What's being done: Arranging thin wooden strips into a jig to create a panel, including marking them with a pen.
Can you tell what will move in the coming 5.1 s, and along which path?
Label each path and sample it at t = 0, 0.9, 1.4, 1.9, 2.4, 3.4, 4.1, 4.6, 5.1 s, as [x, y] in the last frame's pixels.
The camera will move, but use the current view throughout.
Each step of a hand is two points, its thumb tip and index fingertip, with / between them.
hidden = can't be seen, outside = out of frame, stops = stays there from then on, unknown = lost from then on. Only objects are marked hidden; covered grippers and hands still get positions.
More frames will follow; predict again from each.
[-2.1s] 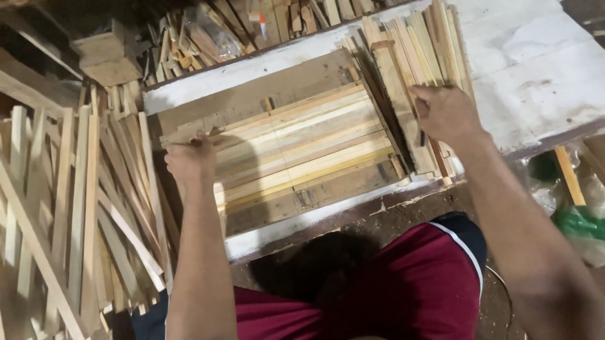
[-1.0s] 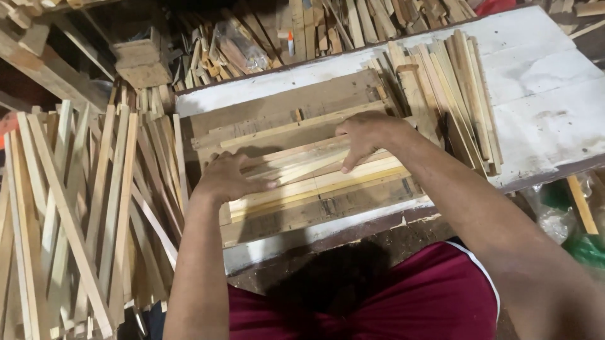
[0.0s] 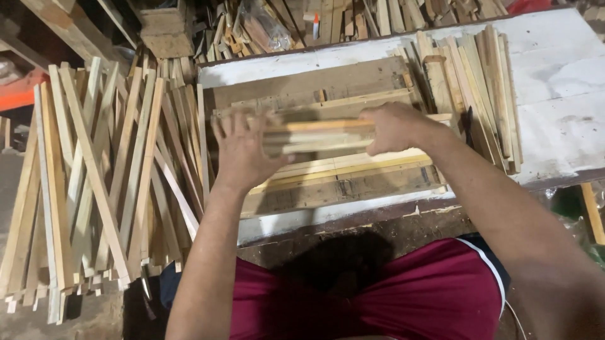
large bundle of wooden strips: [321, 136] [129, 132] [174, 152] [189, 151] [204, 153] [215, 159] [205, 160] stops
small bundle of pale and yellow strips: [338, 168] [338, 168] [338, 168] [338, 168] [338, 168] [337, 136] [192, 149] [196, 151] [174, 152]
left hand: [290, 160]/[268, 118] [165, 193]/[106, 153] [186, 204]/[134, 161] [199, 205]/[160, 167] [222, 196]/[183, 155] [238, 167]/[222, 145] [209, 194]/[180, 170] [209, 187]/[173, 166] [279, 151]/[260, 135]
right hand: [373, 152]/[361, 126] [125, 142]/[144, 154] [182, 172]/[190, 154] [202, 166]/[207, 153] [223, 173]/[220, 165] [324, 146]/[325, 139] [180, 156]/[197, 166] [234, 156]/[236, 161] [299, 127]/[293, 121]

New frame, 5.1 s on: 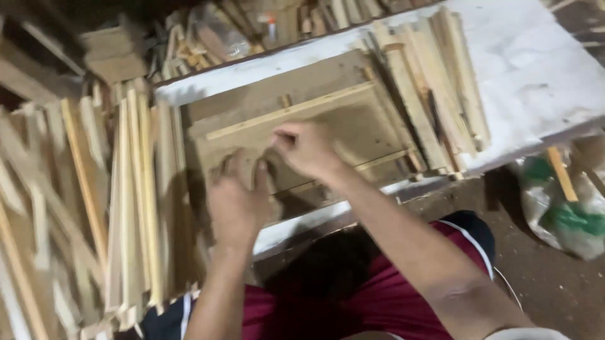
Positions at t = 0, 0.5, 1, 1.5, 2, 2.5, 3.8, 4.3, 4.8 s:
yellowish wooden strip: hidden [480, 71] [480, 76] [355, 108] [310, 155] [324, 174] stops
brown wooden strip: hidden hidden hidden hidden hidden hidden [506, 80] [324, 138] [318, 164]
left hand: [262, 168]/[241, 155] [405, 130]/[397, 114] [408, 133]/[399, 118] [344, 103]/[335, 99] [241, 168]/[232, 169] [272, 184]/[256, 189] [367, 172]/[360, 161] [270, 154]/[249, 145] [256, 182]/[250, 176]
right hand: [279, 141]/[274, 136] [476, 107]/[481, 105] [477, 106]/[480, 111] [423, 127]/[418, 119] [368, 144]/[367, 136] [375, 156]/[378, 153] [512, 95]/[516, 104] [387, 135]/[378, 125] [366, 145]/[366, 141]

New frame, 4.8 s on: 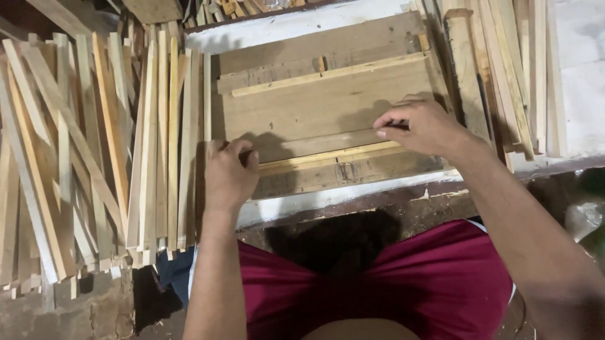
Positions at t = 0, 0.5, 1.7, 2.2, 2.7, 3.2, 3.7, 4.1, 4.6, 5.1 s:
pale pink wooden strip: hidden hidden hidden hidden [527, 63] [527, 24] [326, 133] [335, 134] stops
left hand: [256, 156]/[250, 149] [300, 155]/[288, 153] [250, 144]/[251, 145] [277, 151]/[273, 147] [376, 137]/[373, 130] [381, 136]/[377, 127] [249, 138]/[246, 135] [296, 139]/[294, 137] [403, 132]/[396, 122] [406, 132]/[396, 123]
right hand: [382, 132]/[383, 127] [417, 125]/[417, 124] [375, 132]/[375, 121] [403, 114]/[398, 112] [531, 93]/[537, 108] [541, 71]/[547, 67] [364, 129]/[364, 123] [411, 106]/[409, 100] [530, 90]/[532, 102] [534, 95]/[540, 104]

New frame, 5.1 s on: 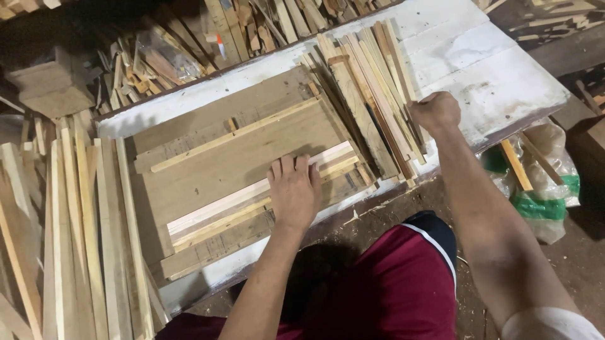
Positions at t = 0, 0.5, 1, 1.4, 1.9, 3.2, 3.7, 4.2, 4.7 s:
pale wooden strip: [408, 83] [274, 131] [243, 181] [256, 177] stops
dark brown wooden strip: hidden [401, 89] [401, 89] [401, 89] [408, 83] [239, 176] [255, 170] stops
tan wooden strip: hidden hidden hidden hidden hidden hidden hidden [397, 76] [387, 63]
left hand: [316, 168]/[307, 162] [251, 179]/[233, 161] [171, 210]/[166, 210] [223, 199]/[216, 196] [282, 167]/[277, 160] [160, 212]/[156, 212] [231, 193]/[227, 180] [262, 182]/[255, 165] [259, 183]/[252, 165]
right hand: [416, 106]/[423, 111] [341, 136]/[334, 125] [286, 163]/[286, 159] [314, 149]/[311, 144] [429, 102]/[436, 102] [263, 166]/[263, 166] [365, 94]/[360, 89] [406, 97]/[420, 111] [403, 77]/[405, 80]

